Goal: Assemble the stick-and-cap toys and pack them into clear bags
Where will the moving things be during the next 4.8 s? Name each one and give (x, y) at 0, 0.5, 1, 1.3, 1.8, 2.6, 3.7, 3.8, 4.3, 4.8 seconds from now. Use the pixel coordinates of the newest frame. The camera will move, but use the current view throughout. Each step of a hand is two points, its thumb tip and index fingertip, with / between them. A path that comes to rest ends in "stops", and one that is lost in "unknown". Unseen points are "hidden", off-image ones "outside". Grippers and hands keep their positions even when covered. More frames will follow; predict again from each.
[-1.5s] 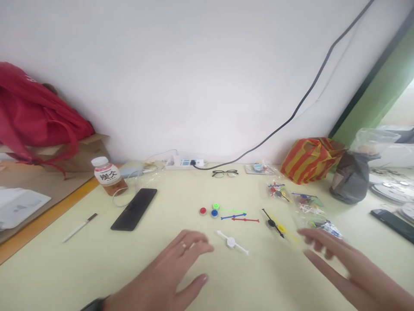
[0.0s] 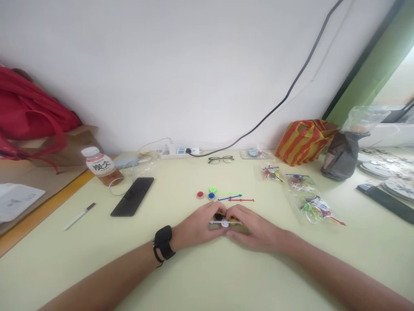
white stick-and-cap toy: (224, 223) (226, 229) (229, 236) (229, 236) hidden hidden (283, 211) stops
black and yellow stick-and-cap toys: (225, 218) (229, 226) (236, 230) (235, 231) (262, 189) (265, 193) stops
red round cap: (200, 194) (200, 194) (201, 198) (201, 200) (203, 204) (218, 229) (224, 226) (224, 225) stops
red arrow stick: (241, 200) (241, 200) (241, 200) (241, 200) (241, 200) (238, 205) (234, 209) (234, 209) (228, 213) (221, 221)
left hand: (227, 231)/(228, 220) (219, 220)/(226, 202) (210, 209)/(215, 195) (210, 209)/(215, 198) (207, 211)/(215, 198) (217, 235)/(228, 222) (225, 229)/(229, 228) (224, 228)/(229, 226) (224, 225)/(231, 223) (225, 227)/(228, 223)
right hand: (233, 237)/(227, 228) (228, 233)/(219, 230) (230, 231)/(226, 230) (229, 229)/(227, 232) (256, 188)/(255, 191) (244, 207)/(242, 211) (241, 209)/(239, 216) (241, 207)/(237, 215) (238, 213)/(229, 214) (230, 220)/(227, 221)

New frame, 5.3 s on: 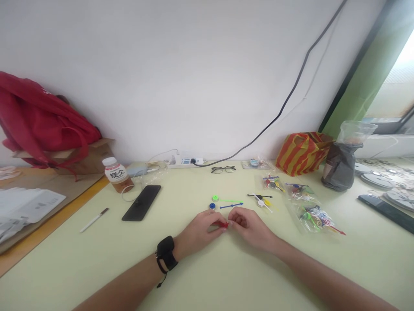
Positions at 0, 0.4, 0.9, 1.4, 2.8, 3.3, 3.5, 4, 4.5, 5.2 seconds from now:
red round cap: (224, 225) (225, 226) (224, 225) hidden (263, 203) stops
red arrow stick: (223, 225) (224, 227) (224, 224) (226, 231) (265, 205) stops
blue round cap: (212, 206) (212, 206) (213, 207) (214, 208) (225, 220) (227, 223) (227, 223) (227, 221) (226, 223) (226, 217)
blue arrow stick: (232, 206) (232, 206) (232, 206) (232, 206) (227, 214) (231, 210) (225, 222) (224, 218) (226, 220) (227, 215)
left hand: (225, 229)/(227, 229) (225, 229)/(226, 232) (217, 215)/(222, 210) (214, 213)/(218, 208) (222, 224)/(226, 215) (224, 225)/(225, 205) (225, 229)/(227, 214) (220, 220)/(223, 220) (218, 222)/(221, 224) (219, 223)/(228, 218)
right hand: (230, 224)/(230, 225) (234, 225)/(232, 228) (229, 230)/(222, 229) (231, 231)/(229, 236) (238, 219)/(229, 216) (237, 212)/(237, 216) (231, 219)/(231, 225) (232, 218)/(228, 217) (239, 223)/(233, 228) (238, 218)/(230, 222)

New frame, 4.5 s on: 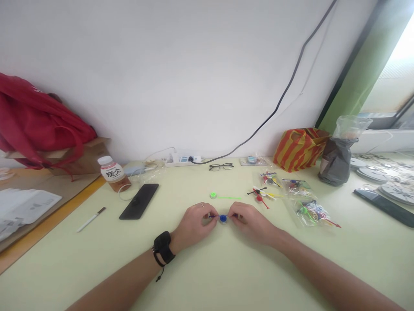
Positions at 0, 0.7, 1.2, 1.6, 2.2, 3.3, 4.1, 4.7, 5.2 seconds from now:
blue round cap: (223, 219) (224, 213) (223, 213) (224, 214) (254, 196) stops
blue arrow stick: (223, 216) (224, 211) (225, 212) (228, 212) (224, 212) (248, 194) (253, 194) stops
green round cap: (213, 195) (213, 195) (213, 195) (213, 195) (213, 195) (212, 209) (220, 212) stops
green arrow stick: (227, 198) (227, 198) (227, 198) (227, 198) (227, 198) (227, 198) (223, 198) (220, 205) (220, 205)
left hand: (216, 218)/(218, 220) (217, 219)/(225, 214) (219, 220)/(225, 215) (219, 220)/(226, 216) (206, 203)/(213, 192) (212, 211)/(218, 208) (219, 219)/(222, 201) (213, 211)/(218, 209) (207, 208)/(214, 205)
right hand: (237, 219)/(231, 223) (236, 214)/(228, 218) (233, 216)/(227, 222) (232, 216)/(228, 216) (235, 200)/(248, 214) (248, 203)/(249, 206) (232, 217)/(224, 205) (231, 221)/(222, 211) (232, 221)/(225, 213)

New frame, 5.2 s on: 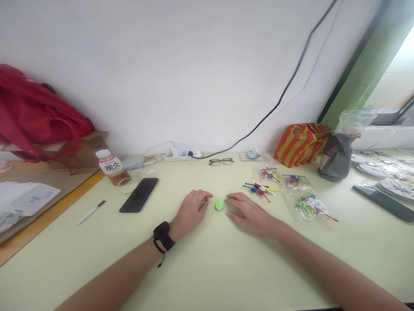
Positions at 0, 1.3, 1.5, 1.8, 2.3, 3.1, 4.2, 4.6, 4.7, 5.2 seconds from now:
black and yellow stick-and-cap toys: (259, 187) (259, 187) (259, 187) (259, 187) (259, 187) (259, 187) (254, 186) (242, 190) (234, 195) (227, 204)
red round cap: (261, 193) (261, 193) (261, 193) (261, 193) (261, 193) (261, 193) (260, 193) (247, 195) (246, 197) (235, 213)
red arrow stick: (263, 194) (263, 194) (263, 194) (263, 194) (263, 194) (263, 194) hidden hidden (238, 200) (235, 213)
blue round cap: (254, 190) (254, 190) (254, 190) (254, 190) (254, 190) (254, 190) (252, 190) (238, 194) (230, 199) (219, 205)
blue arrow stick: (252, 188) (252, 188) (252, 188) (252, 188) (252, 188) (252, 188) (250, 189) (237, 192) (230, 198) (220, 205)
green arrow stick: (219, 200) (220, 203) (220, 203) (221, 205) (222, 204) (220, 207) (221, 209) (224, 213) stops
left hand: (206, 202)/(213, 199) (212, 205)/(215, 204) (214, 207)/(219, 205) (213, 207)/(222, 207) (213, 207)/(221, 211) (216, 215)/(220, 207) (219, 210)/(223, 207) (220, 214)/(227, 208) (220, 214)/(226, 201) (222, 216)/(223, 195)
right hand: (231, 215)/(224, 207) (230, 218)/(222, 209) (231, 218)/(222, 210) (231, 218)/(224, 212) (232, 219)/(223, 212) (229, 217)/(223, 203) (254, 193)/(256, 191) (241, 198)/(239, 192) (235, 203)/(230, 195) (229, 219)/(220, 205)

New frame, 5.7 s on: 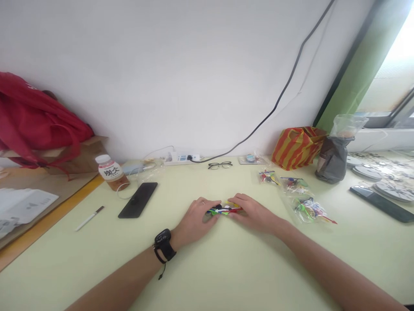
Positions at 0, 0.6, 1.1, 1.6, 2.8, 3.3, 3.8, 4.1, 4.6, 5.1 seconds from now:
blue arrow stick: (215, 210) (214, 211) (205, 205) stops
clear plastic bag: hidden hidden hidden (259, 164) (218, 188) (217, 183) (217, 188) (216, 183) (217, 186) (221, 194)
left hand: (217, 216)/(224, 203) (218, 216)/(223, 204) (218, 212)/(219, 189) (196, 178)/(199, 162) (219, 182)/(215, 185) (210, 166)/(210, 166) (212, 171)/(208, 175) (207, 160)/(204, 167) (217, 163)/(214, 170) (214, 175)/(207, 181)
right hand: (232, 215)/(227, 208) (230, 216)/(223, 209) (237, 194)/(233, 185) (256, 168)/(256, 170) (225, 172)/(218, 163) (225, 173)/(219, 165) (226, 176)/(232, 176) (226, 170)/(230, 173) (222, 170)/(219, 169) (223, 182)/(227, 185)

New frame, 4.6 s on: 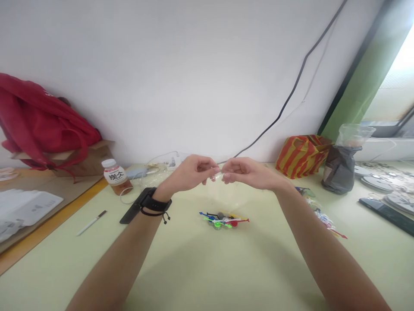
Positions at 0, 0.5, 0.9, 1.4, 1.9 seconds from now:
clear plastic bag: (221, 194) (225, 203) (222, 191) (219, 188) (221, 175)
left hand: (221, 170)/(218, 177) (218, 183)/(211, 188) (199, 184)/(200, 181) (211, 188)/(207, 190) (211, 172)/(215, 176)
right hand: (226, 178)/(224, 177) (227, 191)/(231, 194) (236, 180)/(238, 181) (234, 179)/(229, 172) (231, 160)/(229, 165)

